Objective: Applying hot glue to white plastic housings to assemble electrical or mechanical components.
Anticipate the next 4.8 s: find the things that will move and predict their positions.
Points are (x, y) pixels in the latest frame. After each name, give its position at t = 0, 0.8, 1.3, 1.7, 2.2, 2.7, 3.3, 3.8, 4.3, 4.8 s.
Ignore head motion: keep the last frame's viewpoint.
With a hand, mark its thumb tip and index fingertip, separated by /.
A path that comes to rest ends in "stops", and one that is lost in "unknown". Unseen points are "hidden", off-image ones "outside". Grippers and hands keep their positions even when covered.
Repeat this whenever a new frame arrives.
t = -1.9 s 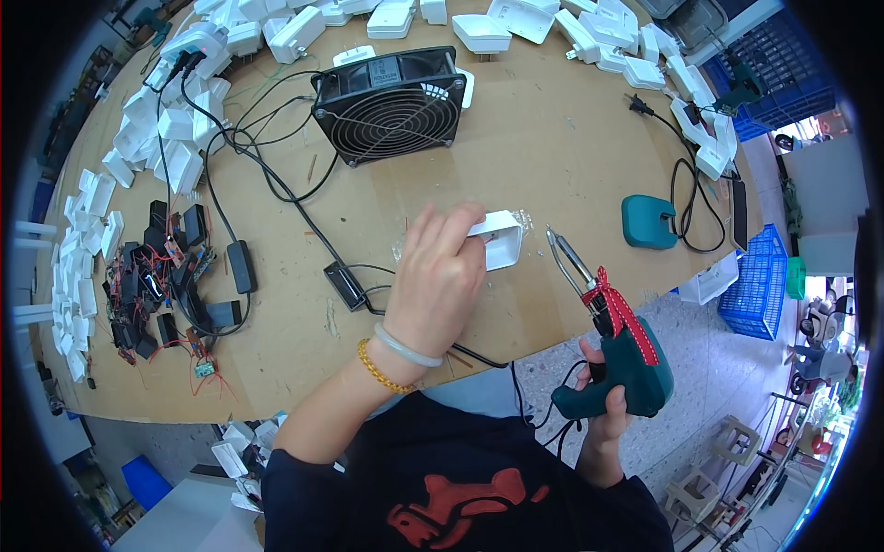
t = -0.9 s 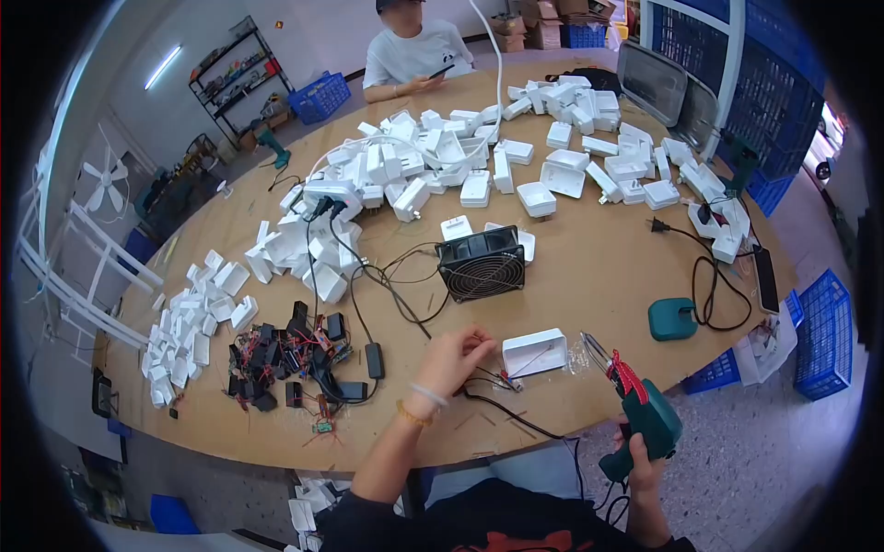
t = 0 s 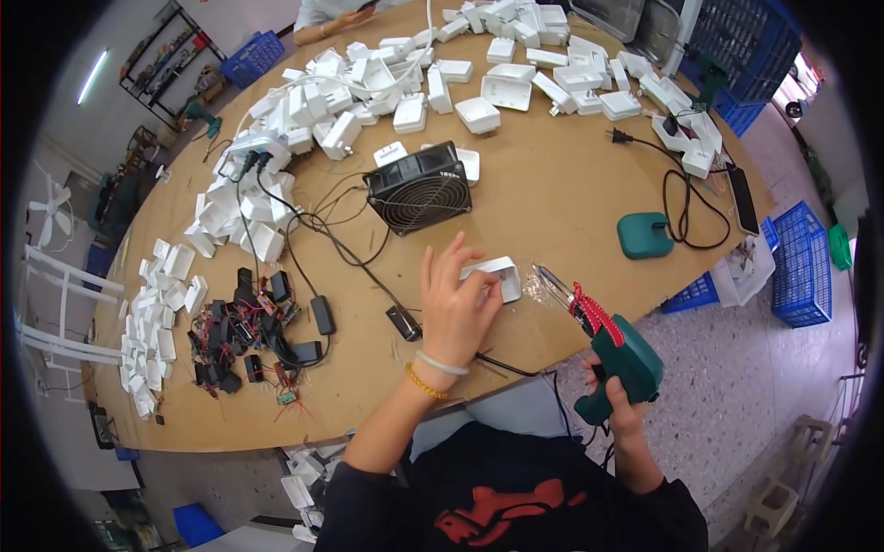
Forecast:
green soldering gun with red ribbon: (622, 353) (620, 367) (624, 368) (626, 371) (626, 365) (623, 371) (582, 369) (578, 358) (584, 354) (586, 353)
left hand: (493, 285)/(489, 281) (482, 309)/(492, 297) (493, 299)/(493, 290) (490, 290)/(492, 287) (492, 297)/(490, 292) (497, 294)/(494, 292) (487, 280)/(485, 275) stops
right hand: (604, 383)/(598, 352) (603, 396)/(595, 356) (609, 397)/(600, 357) (612, 400)/(600, 362) (612, 392)/(599, 359) (608, 399)/(597, 363) (562, 399)/(569, 368) (554, 386)/(561, 368) (561, 381)/(566, 375) (561, 379)/(566, 372)

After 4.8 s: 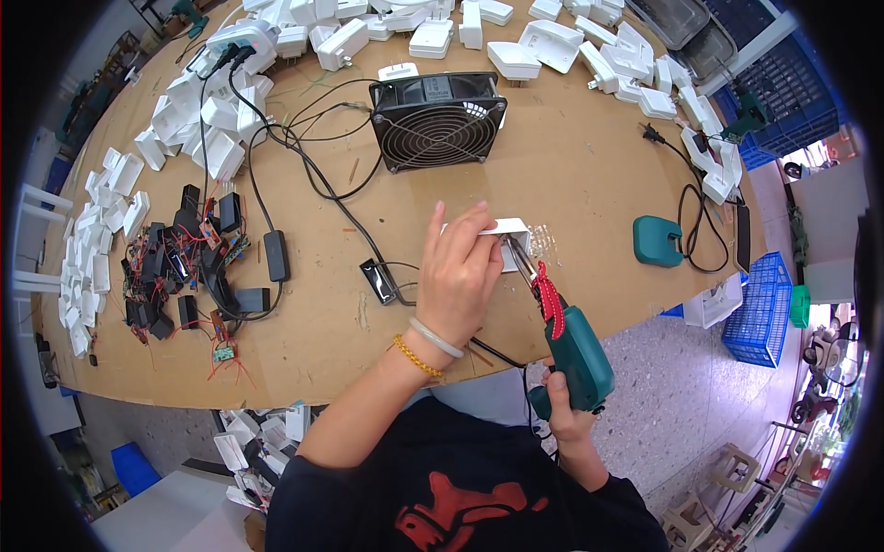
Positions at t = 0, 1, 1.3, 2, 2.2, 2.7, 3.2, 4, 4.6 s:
right hand: (548, 371)/(551, 363) (553, 374)/(554, 360) (557, 377)/(560, 350) (559, 376)/(560, 351) (559, 377)/(559, 351) (559, 375)/(562, 346) stops

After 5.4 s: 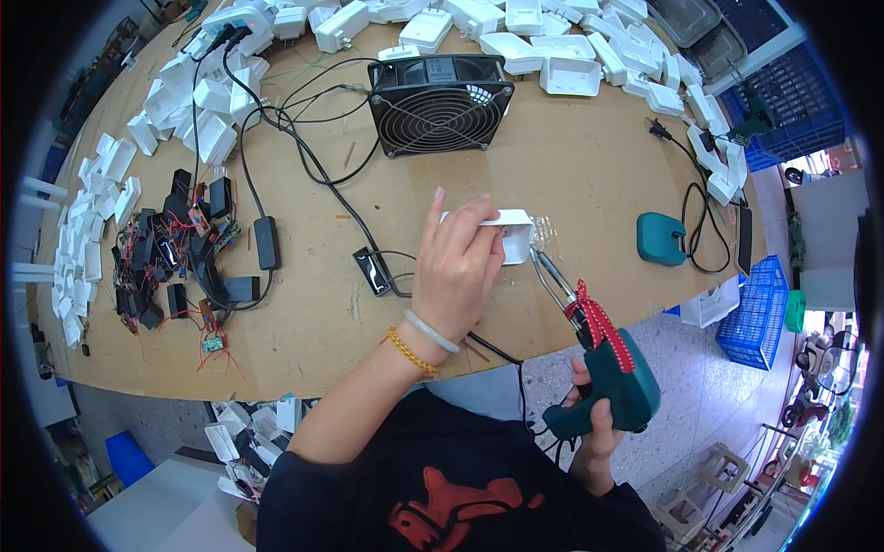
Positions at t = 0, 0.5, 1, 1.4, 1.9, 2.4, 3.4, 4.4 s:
green soldering gun with red ribbon: (616, 370) (638, 363) (630, 363) (629, 360) (576, 357) (573, 350) (577, 346) (580, 345)
white plastic housing: (508, 235) (489, 234) (489, 234) (489, 234) (498, 234) (500, 233) stops
left hand: (493, 239)/(496, 230) (489, 227)/(478, 212) (483, 240)/(480, 238) (486, 247)/(486, 249) (489, 238)/(493, 236) stops
right hand: (599, 401)/(587, 362) (639, 383)/(605, 356) (625, 389)/(599, 349) (625, 387)/(599, 345) (541, 382)/(550, 366) (541, 375)/(550, 354) (545, 370)/(551, 352) (549, 368)/(551, 354)

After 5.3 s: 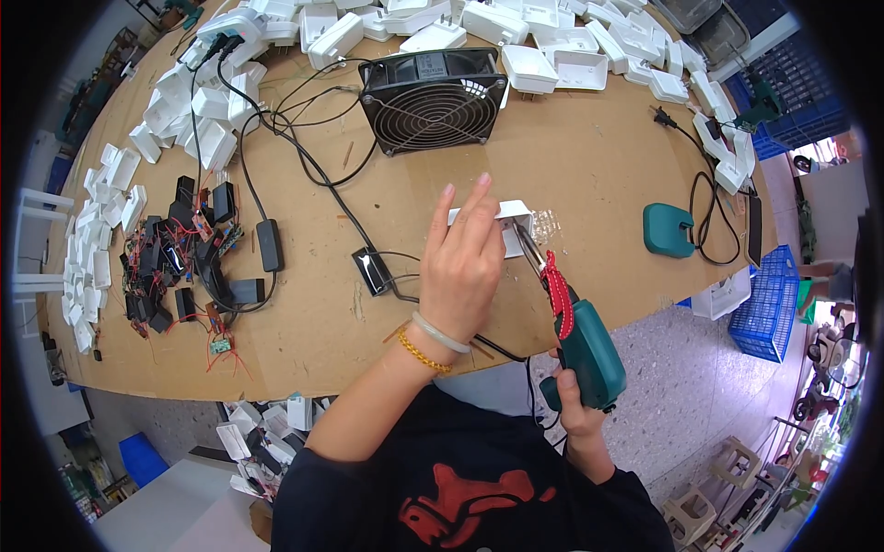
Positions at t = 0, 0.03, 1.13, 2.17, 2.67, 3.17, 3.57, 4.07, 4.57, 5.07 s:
green soldering gun with red ribbon: (588, 345) (590, 346) (630, 337) (586, 345) (583, 344) (581, 346) (616, 363) (622, 362) (645, 357) (650, 349)
white plastic housing: (508, 228) (508, 227) (510, 227) (510, 227) (510, 227) (510, 227) (511, 228) (510, 227) (490, 233) (454, 230)
circuit board with black capacitor and red wires: (372, 270) (371, 270) (371, 271) (372, 271) (372, 271) (372, 270) (372, 270) (371, 270) (459, 283) (412, 323)
right hand: (556, 370)/(559, 347) (558, 373)/(561, 349) (616, 361)/(595, 322) (553, 370)/(560, 347) (552, 370)/(559, 348) (550, 371)/(560, 346) (585, 397)/(594, 347) (593, 394)/(594, 350) (626, 389)/(616, 340) (633, 379)/(630, 327)

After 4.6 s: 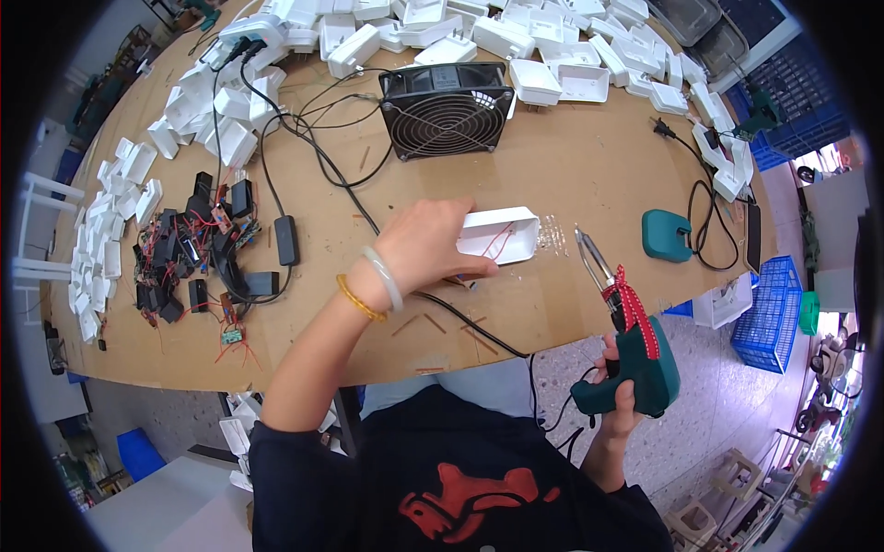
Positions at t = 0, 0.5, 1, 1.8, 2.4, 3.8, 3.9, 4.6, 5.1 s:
green soldering gun with red ribbon: (644, 356) (648, 348) (674, 257) (675, 258) (663, 268) (672, 262) (673, 257) (668, 250) (652, 322)
white plastic housing: (497, 236) (465, 226) (206, 391) hidden hidden hidden hidden hidden hidden
circuit board with black capacitor and red wires: (467, 283) (424, 313) hidden hidden hidden hidden hidden hidden hidden
white plastic housing: (535, 81) (535, 81) hidden hidden (531, 79) (507, 230) (471, 230) stops
circuit board with black capacitor and red wires: hidden hidden hidden hidden hidden hidden hidden (223, 302) (314, 318)
left hand: (483, 270)/(464, 219) (480, 267)/(475, 241) (179, 396)/(212, 373) (199, 436)/(197, 436) (540, 104)/(537, 100) (519, 256)/(499, 209) (436, 256)/(409, 246) (200, 295)/(194, 277) (430, 271)/(432, 261)
right hand: (626, 386)/(616, 341) (632, 376)/(629, 328) (677, 284)/(645, 261) (678, 283)/(637, 261) (669, 291)/(631, 272) (675, 289)/(645, 263) (674, 286)/(641, 262) (670, 281)/(639, 257) (655, 346)/(608, 313)

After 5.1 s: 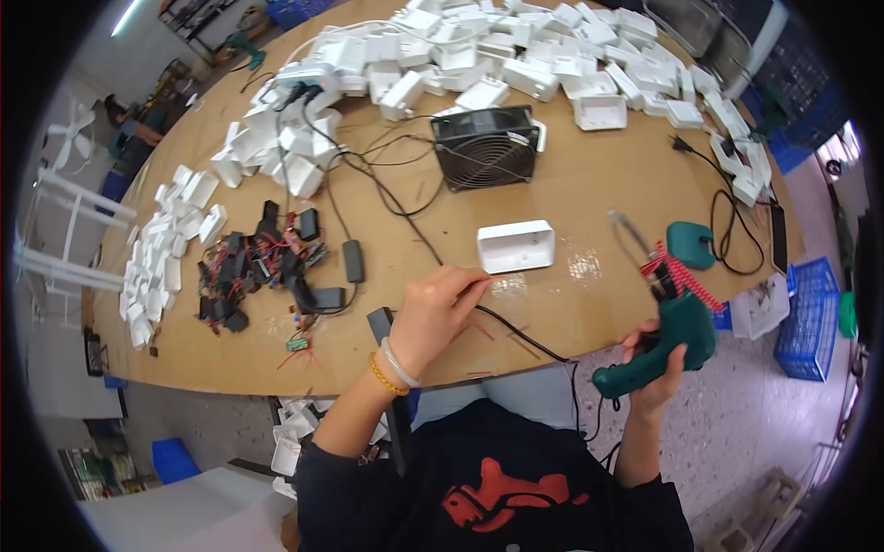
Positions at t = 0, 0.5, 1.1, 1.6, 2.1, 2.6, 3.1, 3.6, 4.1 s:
green soldering gun with red ribbon: (682, 327) (614, 362) (606, 352) (607, 346) stops
white plastic housing: (517, 247) (538, 244) stops
circuit board with black capacitor and red wires: (381, 326) (422, 315) stops
left hand: (484, 286)/(485, 277) (522, 255)/(521, 254) (529, 258)/(523, 256) unknown
right hand: (685, 349)/(643, 322) (587, 384)/(594, 361) (578, 374)/(588, 354) (581, 368)/(588, 356) stops

